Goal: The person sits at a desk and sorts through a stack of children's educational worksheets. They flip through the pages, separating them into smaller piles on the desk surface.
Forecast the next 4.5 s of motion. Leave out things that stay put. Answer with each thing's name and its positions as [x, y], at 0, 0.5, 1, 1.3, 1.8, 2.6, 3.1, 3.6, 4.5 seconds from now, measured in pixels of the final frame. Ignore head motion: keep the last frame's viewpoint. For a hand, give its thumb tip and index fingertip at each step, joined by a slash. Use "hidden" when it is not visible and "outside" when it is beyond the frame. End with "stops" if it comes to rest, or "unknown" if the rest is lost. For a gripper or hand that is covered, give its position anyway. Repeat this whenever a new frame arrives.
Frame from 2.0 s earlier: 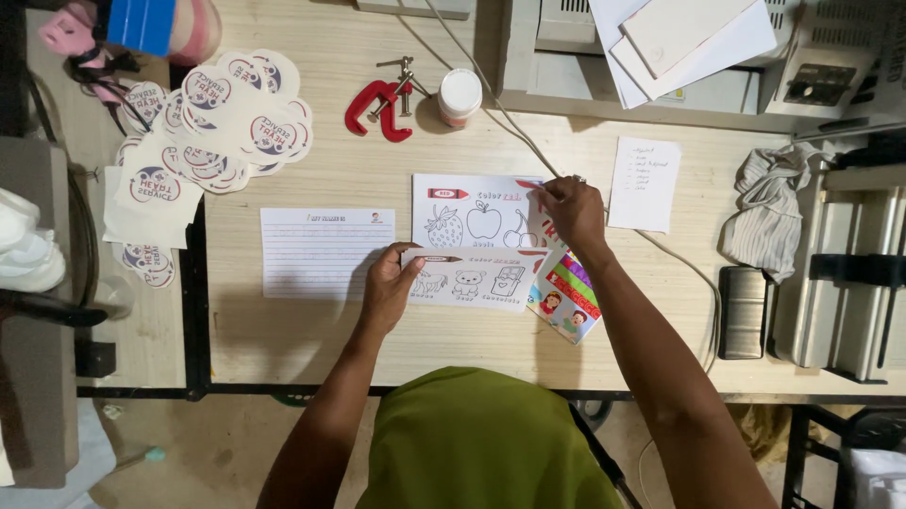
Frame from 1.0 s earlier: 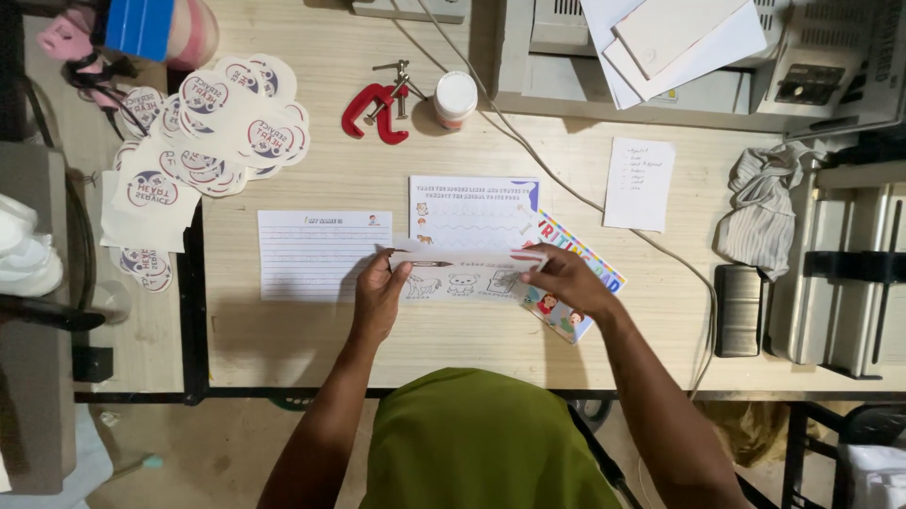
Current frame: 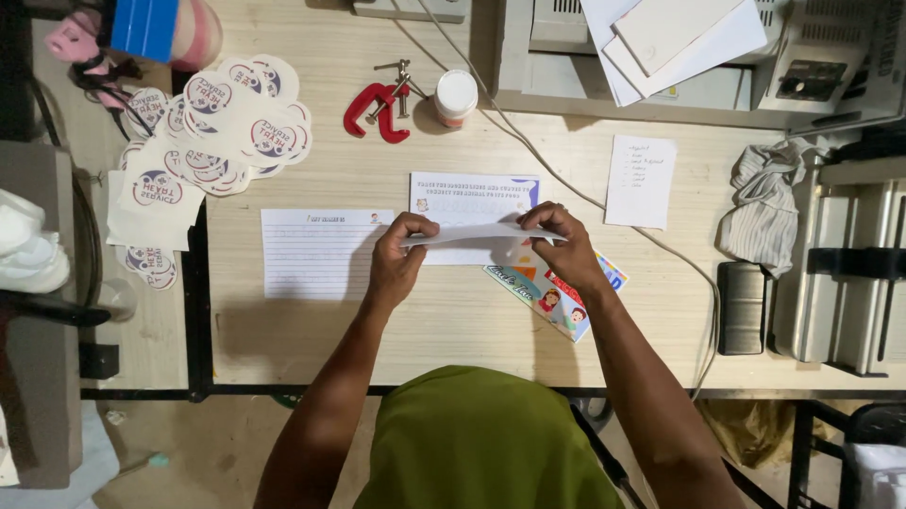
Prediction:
brown coloring worksheet bundle: [481, 238] [482, 242] [453, 296] [460, 300] [488, 313] stops
colorful Writing Pad cover: [555, 286] [555, 286] [564, 281] [593, 284] [631, 279] stops
left hand: [421, 249]/[430, 236] [431, 243]/[434, 237] [404, 292]/[405, 282] [413, 298]/[415, 283] [447, 301]/[448, 283] [436, 299]/[430, 285] [434, 293]/[427, 279] [451, 274]/[450, 246] [446, 273]/[445, 247]
right hand: [536, 245]/[528, 230] [526, 244]/[522, 237] [569, 275]/[593, 243] [617, 262]/[615, 259] [621, 284]/[626, 265] [548, 302]/[556, 299] [554, 269]/[566, 269] [507, 262]/[511, 237] [507, 263]/[509, 239]

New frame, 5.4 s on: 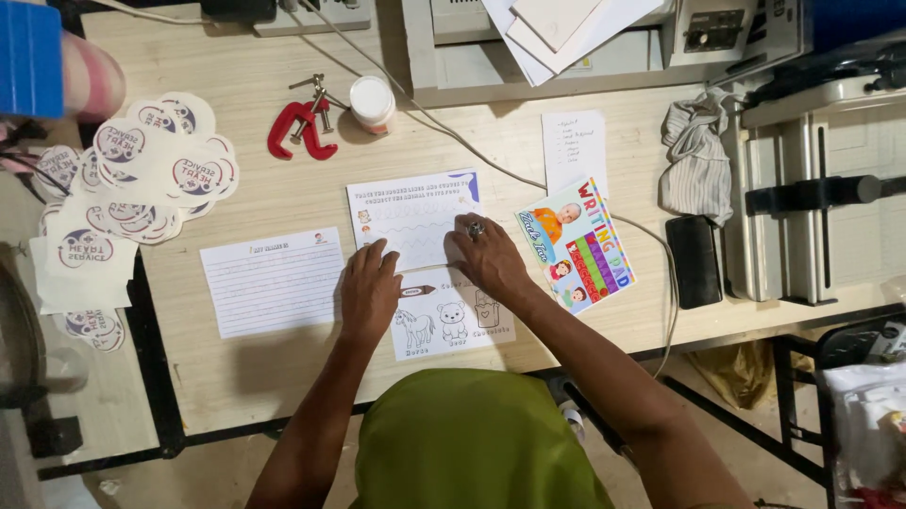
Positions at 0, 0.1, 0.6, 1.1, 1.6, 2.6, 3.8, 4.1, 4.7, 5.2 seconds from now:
right hand: [454, 267]/[452, 235] [455, 266]/[453, 236] [460, 264]/[452, 235] [464, 262]/[460, 253] [477, 262]/[475, 251] [475, 263]/[477, 259] [466, 260]/[471, 254] [475, 253]/[478, 233] [468, 218]/[478, 226] [472, 216]/[477, 222]

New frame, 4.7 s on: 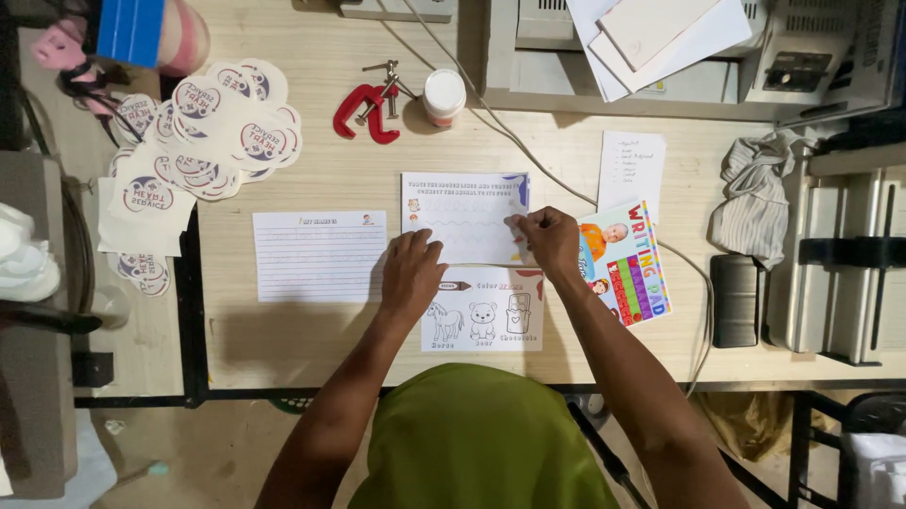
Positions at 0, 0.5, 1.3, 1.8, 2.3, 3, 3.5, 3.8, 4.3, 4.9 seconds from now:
animal-to-food tracing worksheet: [466, 218] [466, 218] [460, 266] [461, 281] [458, 283] [456, 286] [459, 287] stops
left hand: [444, 267]/[438, 248] [443, 269]/[436, 247] [401, 254]/[401, 237] [403, 275]/[412, 268] [408, 286]/[416, 274] [401, 283]/[413, 274] [403, 291]/[421, 279] [405, 290]/[421, 277] [411, 288]/[424, 278] [413, 288]/[423, 280]
right hand: [514, 218]/[523, 227] [519, 216]/[522, 223] [525, 257]/[520, 260] [521, 281]/[509, 276] [515, 288]/[504, 282] [513, 209]/[543, 197] [512, 209]/[536, 199] [514, 208]/[534, 205] [521, 200]/[530, 208] [525, 199]/[529, 204]

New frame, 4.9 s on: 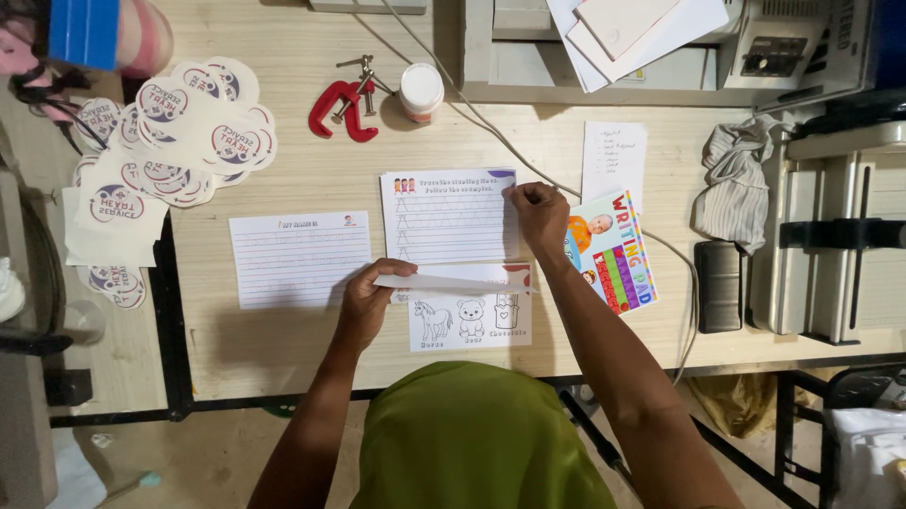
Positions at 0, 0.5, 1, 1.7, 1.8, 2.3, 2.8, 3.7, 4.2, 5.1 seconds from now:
animal-to-food tracing worksheet: [452, 284] [453, 288] [451, 289] [444, 289] [440, 287] [412, 267] [388, 225] [443, 278] [442, 273] [450, 266]
slanting lines tracing worksheet: [449, 215] [450, 214] [449, 215] [451, 214] [451, 214] [450, 212] [471, 210] [452, 282] hidden hidden
left hand: [400, 284]/[410, 276] [401, 286]/[410, 276] [400, 284]/[408, 277] [391, 280]/[400, 275] [388, 276]/[398, 274] [359, 262]/[368, 253] [333, 237]/[331, 218] [383, 268]/[379, 246] [385, 274]/[391, 258] [392, 270]/[398, 257]
right hand: [510, 189]/[515, 195] [511, 191]/[518, 195] [512, 189]/[515, 193] [513, 188]/[519, 193] [513, 188]/[519, 193] [513, 189]/[519, 192] [511, 194]/[514, 188] [516, 259]/[510, 259] [494, 268]/[489, 255] [506, 256]/[503, 258]

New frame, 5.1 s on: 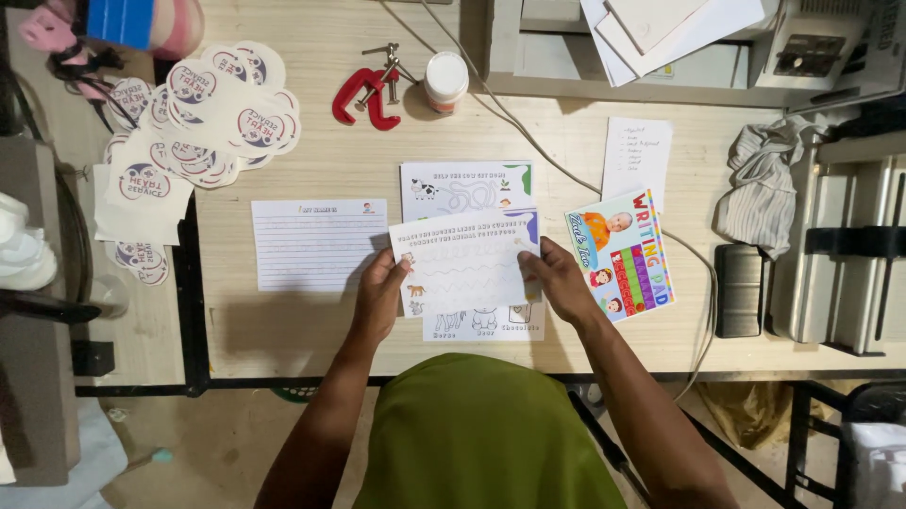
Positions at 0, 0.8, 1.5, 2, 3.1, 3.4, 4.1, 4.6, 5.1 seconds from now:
animal-to-food tracing worksheet: [466, 263] [460, 227] [488, 205] [453, 201] [333, 196] [381, 205] [394, 214] [383, 208] [328, 194]
slanting lines tracing worksheet: hidden [538, 218] [405, 219] [371, 192] hidden hidden hidden hidden hidden
cow maze worksheet: [466, 191] [466, 191] [466, 191] [466, 191] [466, 191] [466, 191] [507, 204] [498, 206] [528, 188]
left hand: [407, 264]/[414, 251] [397, 230]/[406, 225] [386, 222]/[395, 216] [390, 215]/[398, 210] [288, 234]/[288, 219] [319, 233]/[326, 222] [335, 235]/[340, 228] [326, 234]/[333, 226] [277, 232]/[280, 216]
right hand: [522, 256]/[519, 257] [535, 209]/[531, 220] [556, 198]/[546, 203] [537, 191]/[530, 190] [522, 210]/[545, 202] [519, 209]/[541, 202] [529, 205]/[543, 202] [539, 205]/[545, 204] [591, 195]/[592, 189]

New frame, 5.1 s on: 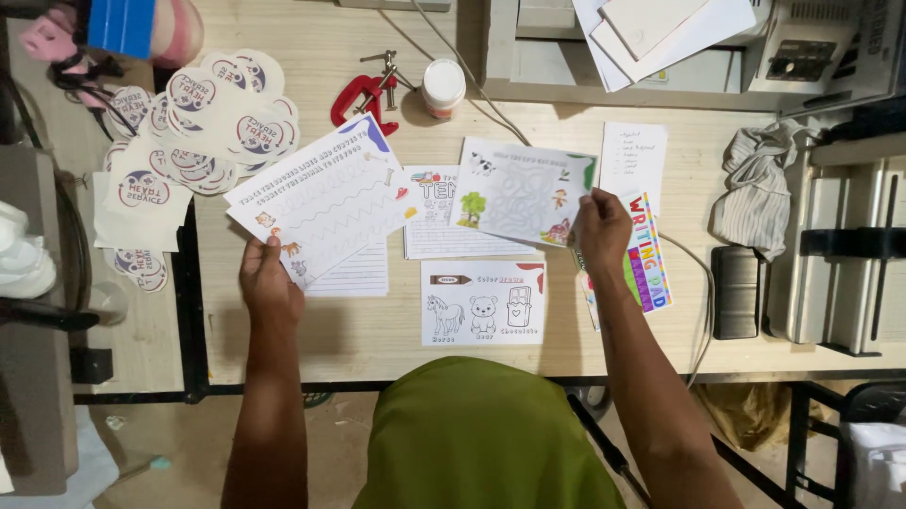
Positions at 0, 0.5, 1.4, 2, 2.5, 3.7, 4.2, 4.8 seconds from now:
animal-to-food tracing worksheet: [324, 199] [356, 201] [441, 242] [443, 242] [436, 240] [437, 249] [461, 255] [469, 314]
cow maze worksheet: [522, 192] [525, 177] [510, 208] [513, 208] [521, 232] [513, 208] [527, 215] hidden
left hand: [273, 238]/[276, 221] [297, 233]/[302, 219] [370, 243]/[379, 235] [372, 243]/[383, 235] [368, 242]/[376, 232] [372, 242]/[382, 233] [391, 254]/[402, 254] [419, 313]/[421, 309]
right hand: [585, 197]/[586, 191] [591, 187]/[585, 185] [519, 227]/[511, 227] [525, 228]/[515, 228] [531, 225]/[521, 226] [532, 220]/[523, 221] [518, 250]/[516, 242] [517, 323]/[514, 307]

